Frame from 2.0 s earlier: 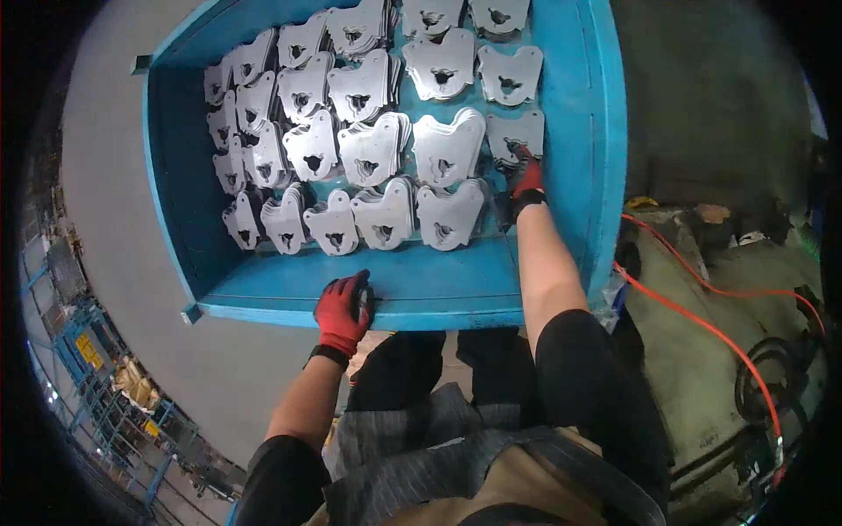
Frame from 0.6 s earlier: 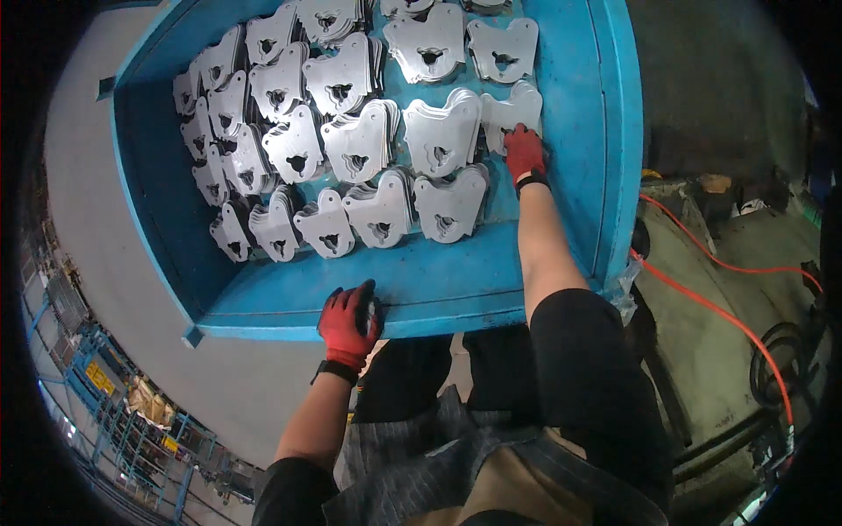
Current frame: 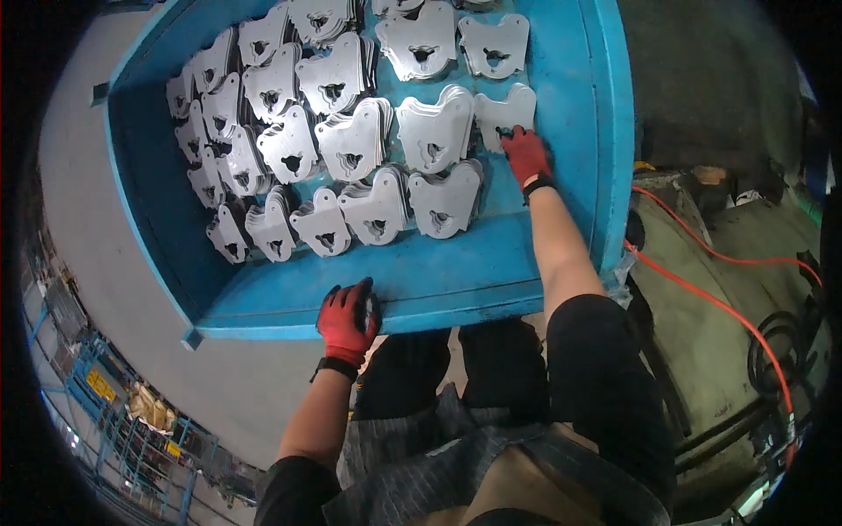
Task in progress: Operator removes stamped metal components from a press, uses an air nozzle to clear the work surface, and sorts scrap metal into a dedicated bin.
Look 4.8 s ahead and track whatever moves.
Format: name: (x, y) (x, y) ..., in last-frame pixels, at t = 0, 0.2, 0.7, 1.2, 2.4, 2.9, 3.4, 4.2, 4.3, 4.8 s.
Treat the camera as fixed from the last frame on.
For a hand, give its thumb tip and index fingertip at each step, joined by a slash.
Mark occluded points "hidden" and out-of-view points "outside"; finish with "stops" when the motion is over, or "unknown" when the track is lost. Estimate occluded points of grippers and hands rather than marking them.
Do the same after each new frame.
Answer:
stack of stamped metal plates: hidden hidden hidden hidden (767, 432) hidden hidden hidden hidden outside
left hand: (371, 310)/(367, 281) (371, 311)/(367, 283) (365, 294)/(351, 269) (616, 478)/(638, 450) (797, 384)/(803, 356) unknown
right hand: (512, 149)/(506, 140) (511, 147)/(506, 139) (513, 206)/(523, 178) outside (764, 424)/(767, 403) (750, 450)/(758, 448) (727, 481)/(742, 473) (730, 476)/(738, 474) (730, 491)/(742, 482) outside/(643, 518)

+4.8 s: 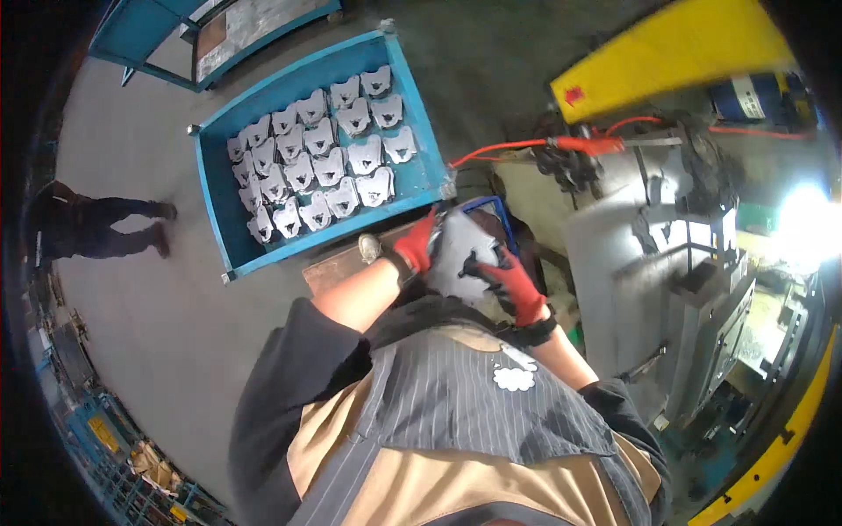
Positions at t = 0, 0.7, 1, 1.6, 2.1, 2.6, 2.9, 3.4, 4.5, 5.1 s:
stack of stamped metal plates: (462, 255) (387, 178) (393, 158) (404, 149) stops
stack of stamped metal plates: (663, 190) (663, 190) (663, 190) (663, 190) (663, 190) (663, 190) (663, 190) (653, 200) (656, 267) (505, 252)
left hand: (442, 204)/(462, 218) (366, 174)/(364, 172) (365, 159)/(359, 149) (349, 230)/(347, 212) (350, 215)/(345, 203) (457, 167)/(463, 137) (584, 219)/(605, 188) (652, 207)/(640, 165) (683, 260)/(685, 231) (488, 203)/(489, 200)
right hand: (478, 265)/(478, 249) (395, 197)/(389, 196) (399, 174)/(397, 171) (406, 157)/(408, 156) (408, 170)/(406, 169) (548, 229)/(564, 209) (658, 257)/(659, 256) (655, 223)/(666, 225) (654, 272)/(661, 262) (508, 290)/(522, 262)

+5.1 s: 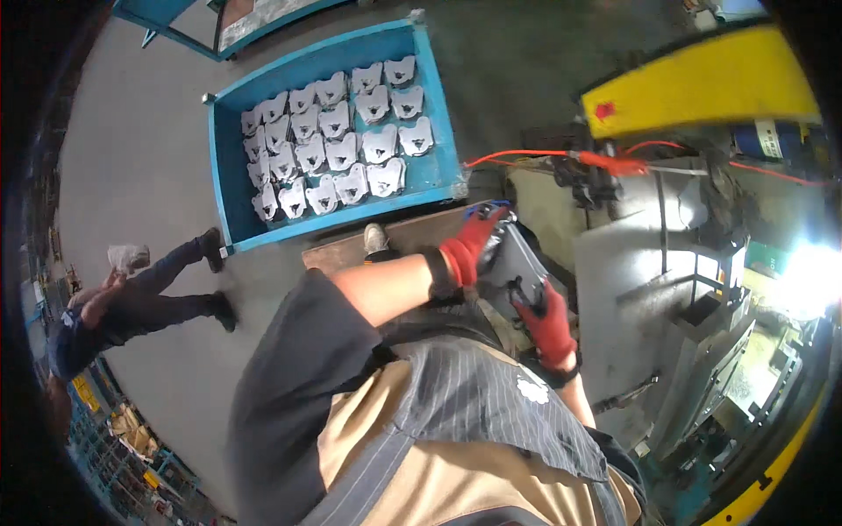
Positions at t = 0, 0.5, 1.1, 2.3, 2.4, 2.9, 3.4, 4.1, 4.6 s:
stack of stamped metal plates: (513, 263) (408, 168) (418, 139) (417, 142) (419, 140) (414, 136) (414, 136) hidden hidden
left hand: (502, 210)/(502, 206) (291, 205)/(288, 197) (312, 289)/(309, 287) (304, 313)/(300, 310) (309, 307)/(305, 303) (307, 270)/(303, 262) (342, 178)/(348, 169) (515, 396)/(527, 389) (515, 508)/(522, 511)
right hand: (513, 303)/(529, 275) (413, 179)/(410, 177) (421, 147)/(421, 148) (418, 161)/(419, 155) (418, 161)/(420, 154) (432, 149)/(424, 150) (464, 313)/(482, 302) (486, 474)/(492, 469) outside

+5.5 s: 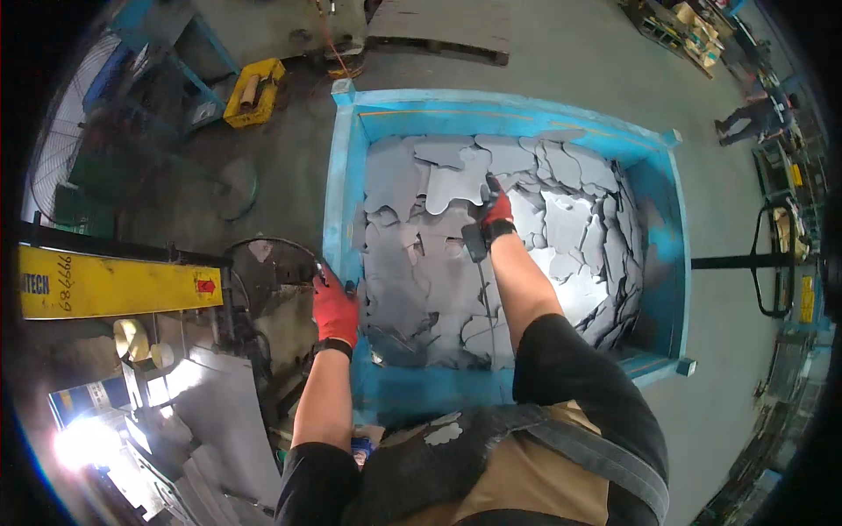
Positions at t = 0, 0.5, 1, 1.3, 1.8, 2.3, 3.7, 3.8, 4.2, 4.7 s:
bunch of flat metal blanks: (455, 180) (457, 178) (472, 226) (506, 292) (487, 368) (278, 417) (358, 463) (340, 475) (261, 474) (225, 468)
black-handled metal tongs: (252, 500) (252, 500) (252, 500) (252, 500) (252, 500) (252, 500) (252, 500) (252, 500) (249, 495) (247, 525)
left hand: (352, 288)/(320, 264) (352, 292)/(321, 266) (351, 288)/(323, 260) (360, 277)/(331, 251) (455, 363)/(465, 341) (276, 417)/(268, 396) (244, 492)/(230, 469) (232, 488)/(218, 477) (270, 502)/(253, 504) outside
right hand: (486, 177)/(481, 176) (474, 180)/(466, 180) (492, 233)/(484, 234) (544, 299)/(529, 298) (523, 372)/(528, 348) (343, 386)/(315, 369) (411, 423)/(379, 426) (377, 442)/(354, 436) (279, 456)/(271, 448) (228, 454)/(228, 457)

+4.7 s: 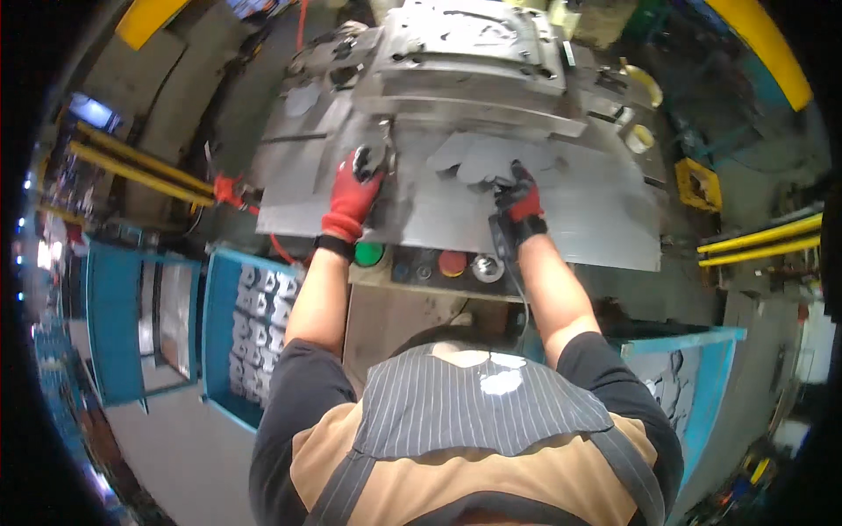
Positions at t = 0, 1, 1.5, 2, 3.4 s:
black-handled metal tongs: (385, 155) (370, 177) stops
left hand: (381, 171)/(365, 149) (704, 310)/(720, 297) (637, 383)/(640, 372) (601, 387)/(610, 373) (601, 393)/(607, 380)
right hand: (513, 173)/(502, 168) (616, 328)/(626, 310) (654, 457)/(652, 449) (652, 389)/(652, 390) (631, 360)/(636, 361)

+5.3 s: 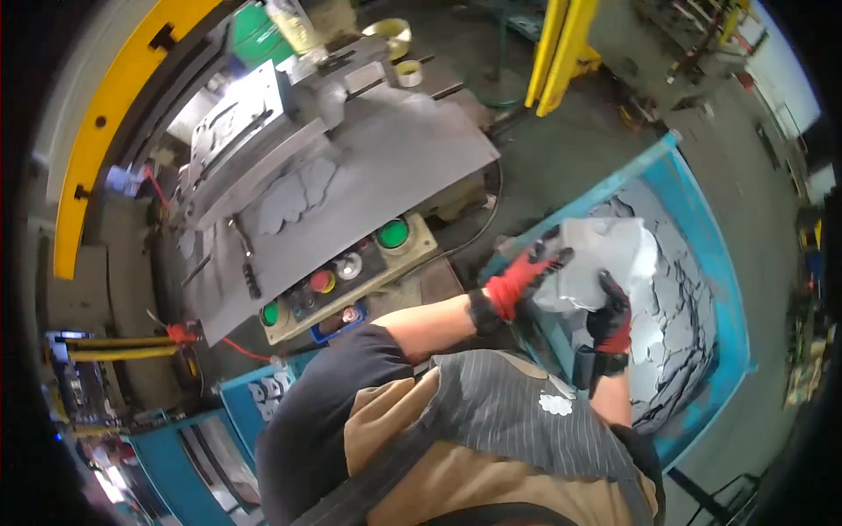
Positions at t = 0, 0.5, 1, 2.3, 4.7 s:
bunch of flat metal blanks: (592, 264) (311, 214) (279, 195) (277, 209) (277, 209)
left hand: (548, 265)/(546, 238) (295, 255)/(285, 219) (299, 200)/(286, 182) (543, 292)/(546, 274) (311, 192)/(312, 186)
right hand: (600, 294)/(600, 276) (319, 200)/(313, 199) (581, 214)/(573, 200) (527, 281)/(530, 277) (408, 174)/(398, 161)

